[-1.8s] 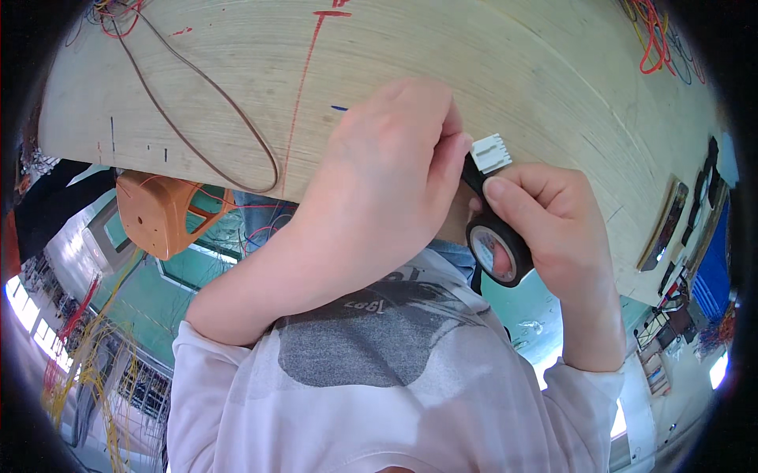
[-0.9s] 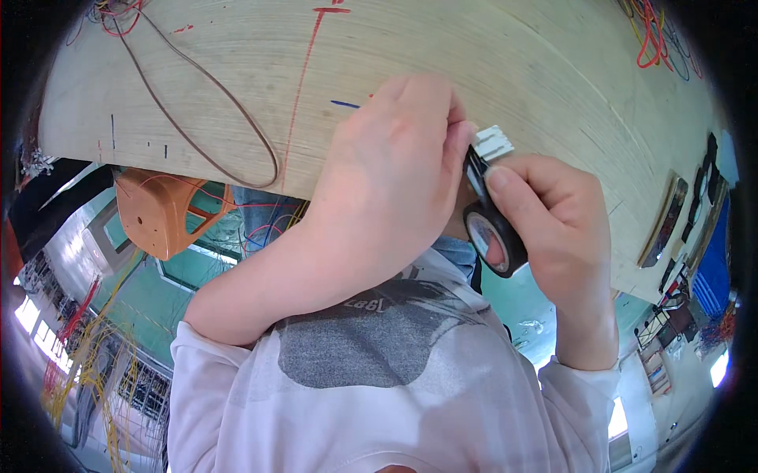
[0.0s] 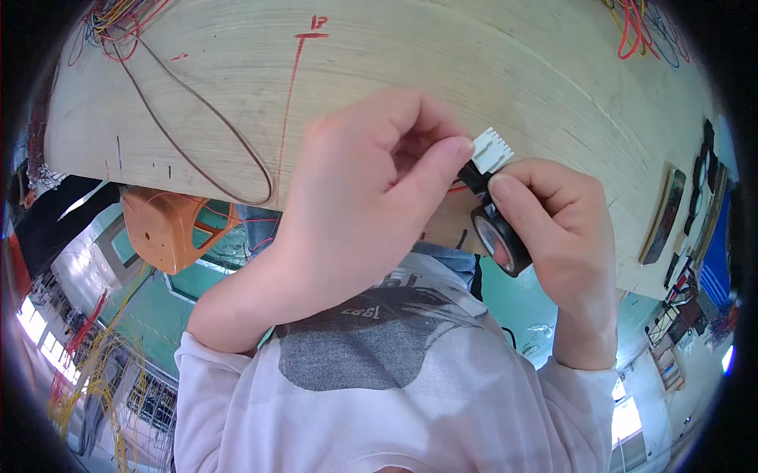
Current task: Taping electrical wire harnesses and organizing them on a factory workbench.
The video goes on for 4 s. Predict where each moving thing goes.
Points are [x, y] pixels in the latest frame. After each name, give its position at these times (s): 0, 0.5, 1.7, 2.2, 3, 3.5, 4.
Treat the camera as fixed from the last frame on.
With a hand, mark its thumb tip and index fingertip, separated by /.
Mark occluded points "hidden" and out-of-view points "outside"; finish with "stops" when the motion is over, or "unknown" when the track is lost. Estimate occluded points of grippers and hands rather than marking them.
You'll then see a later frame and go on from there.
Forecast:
black electrical tape roll: [500, 239] [500, 248] [496, 232] [476, 228] [453, 248] [385, 150] [413, 183]
multicolored wire harness with white connectors: [478, 168] [475, 181] [474, 170] [458, 175] [406, 235] [416, 227] [446, 261]
left hand: [450, 148]/[453, 148] [445, 172]/[442, 165] [445, 148]/[444, 138] [447, 136]/[436, 138] [415, 187]/[411, 167] [418, 229]/[410, 183] [409, 306]/[417, 124]
right hand: [503, 183]/[491, 210] [498, 200]/[491, 221] [501, 190]/[494, 197] [485, 198]/[474, 204] [439, 198]/[449, 192] [435, 196]/[442, 196] [449, 277]/[474, 245]

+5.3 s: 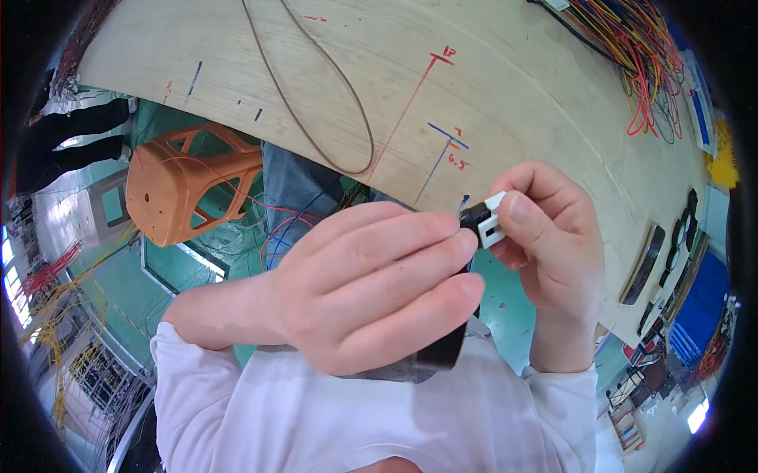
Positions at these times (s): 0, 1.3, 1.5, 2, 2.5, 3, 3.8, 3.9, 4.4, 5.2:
black electrical tape roll: [441, 343] [480, 164] [458, 141] [456, 292] [472, 161] [421, 242] [422, 332] [452, 246] [425, 227] [458, 199]
multicolored wire harness with white connectors: [474, 221] [465, 229] [476, 239] [504, 230] [472, 210] [403, 255] [484, 267] [446, 257] [481, 279] [454, 256]
left hand: [459, 310]/[463, 278] [481, 225]/[492, 178] [491, 173]/[501, 156] [482, 227]/[471, 223] [464, 217]/[443, 131] [436, 334]/[460, 186] [397, 402]/[457, 302] [476, 293]/[457, 166] [463, 265]/[472, 274] [463, 275]/[457, 188]
right hand: [507, 193]/[495, 208] [515, 225]/[515, 211] [529, 236]/[523, 228] [520, 235]/[521, 210] [522, 222]/[517, 204] [500, 247]/[522, 234] [534, 241]/[563, 239] [524, 251]/[557, 246] [521, 261]/[557, 254] [469, 272]/[493, 251]

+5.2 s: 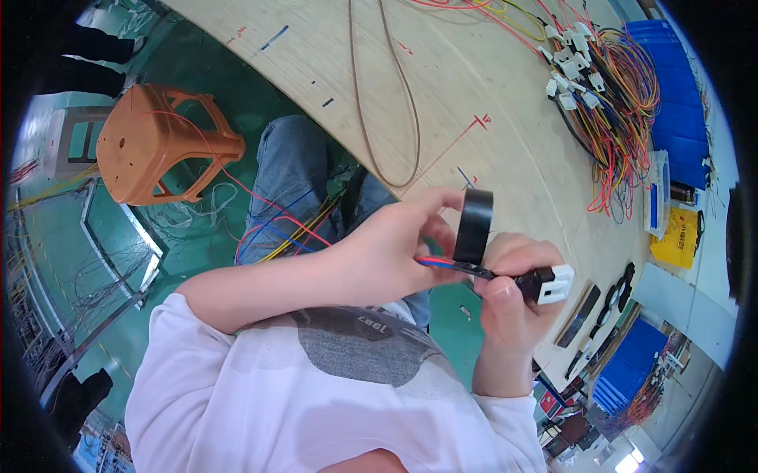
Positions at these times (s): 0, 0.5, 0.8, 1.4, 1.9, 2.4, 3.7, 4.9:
black electrical tape roll: [474, 227] [470, 247] [469, 217] [467, 214] [457, 286] [431, 197] [358, 184] [412, 252]
multicolored wire harness with white connectors: [468, 268] [463, 269] [498, 278] [503, 273] [476, 263] [461, 275] [476, 267] [448, 220]
left hand: [469, 285]/[472, 219] [468, 304]/[471, 224] [484, 271]/[483, 232] [480, 282]/[495, 219] [463, 286]/[472, 246] [438, 214]/[459, 193] [384, 238]/[418, 173] [415, 243]/[418, 240]
right hand: [484, 279]/[505, 265] [506, 279]/[523, 278] [527, 281]/[537, 281] [535, 274]/[540, 276] [510, 264]/[516, 257] [514, 286]/[514, 289] [525, 258]/[521, 278] [417, 275]/[436, 251]

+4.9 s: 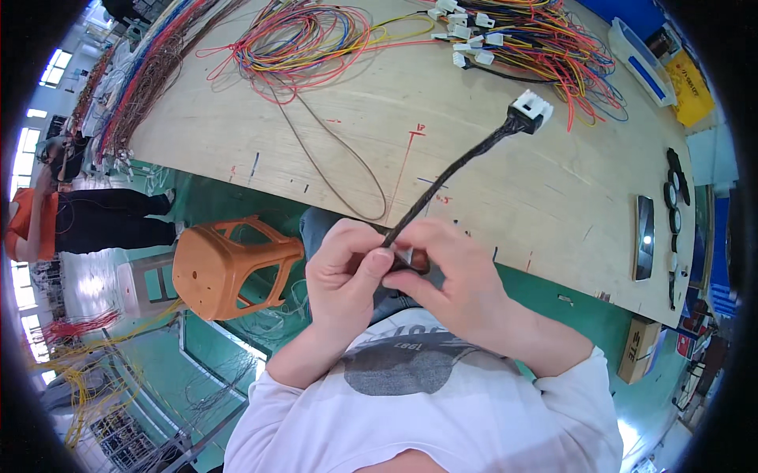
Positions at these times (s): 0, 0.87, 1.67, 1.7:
black electrical tape roll: [405, 263] [497, 152] [417, 95] [417, 95]
multicolored wire harness with white connectors: [403, 225] [235, 306] [341, 254] [342, 253]
left hand: [388, 254]/[389, 250] [213, 274]/[221, 266] [332, 248]/[326, 240] [332, 248]/[326, 240]
right hand: [397, 275]/[406, 252] [495, 161]/[493, 134] [365, 211]/[375, 224] [367, 209]/[375, 222]

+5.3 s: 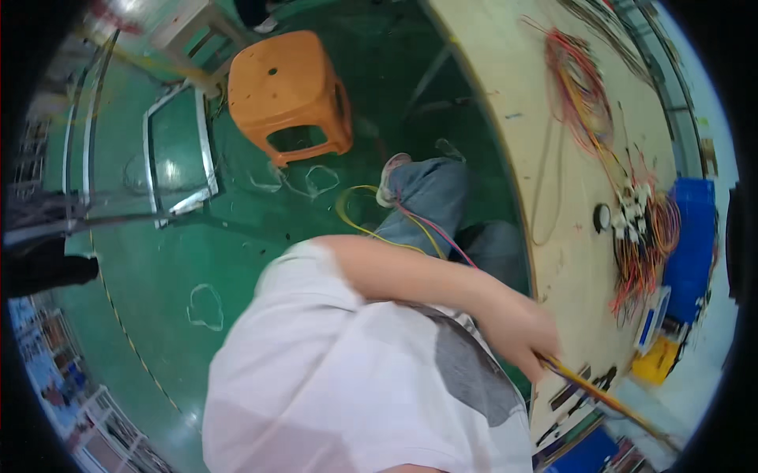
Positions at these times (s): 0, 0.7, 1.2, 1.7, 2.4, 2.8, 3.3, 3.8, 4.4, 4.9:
multicolored wire harness with white connectors: [551, 363] hidden hidden [669, 113] [627, 276] [653, 134] [406, 176] [319, 243] [351, 133] [275, 245]

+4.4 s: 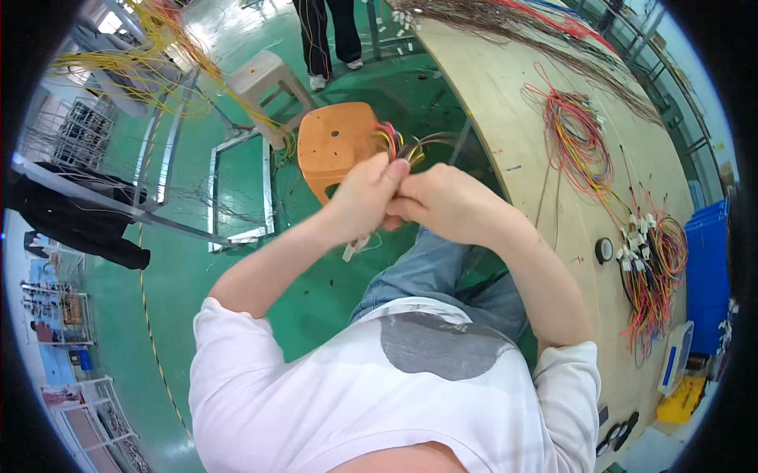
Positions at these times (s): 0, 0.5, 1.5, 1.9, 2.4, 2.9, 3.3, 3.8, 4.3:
multicolored wire harness with white connectors: [391, 166] [339, 219] [345, 220] [246, 191] [402, 224] [463, 242] [444, 183] [439, 184] [439, 191]
left hand: [405, 163]/[402, 187] [278, 188]/[289, 200] [288, 189]/[290, 206] [244, 150]/[255, 151] [402, 261]/[395, 256] [456, 243]/[442, 221] [437, 179]/[435, 176] [438, 195]/[435, 173] [454, 221]/[448, 196]
right hand: [399, 209]/[411, 207] [536, 243]/[541, 258] [546, 189]/[548, 214] [468, 232]/[468, 232] [434, 230]/[448, 220] [472, 203]/[469, 208] [446, 206]/[447, 184] [445, 228]/[451, 217] [468, 194]/[470, 189]

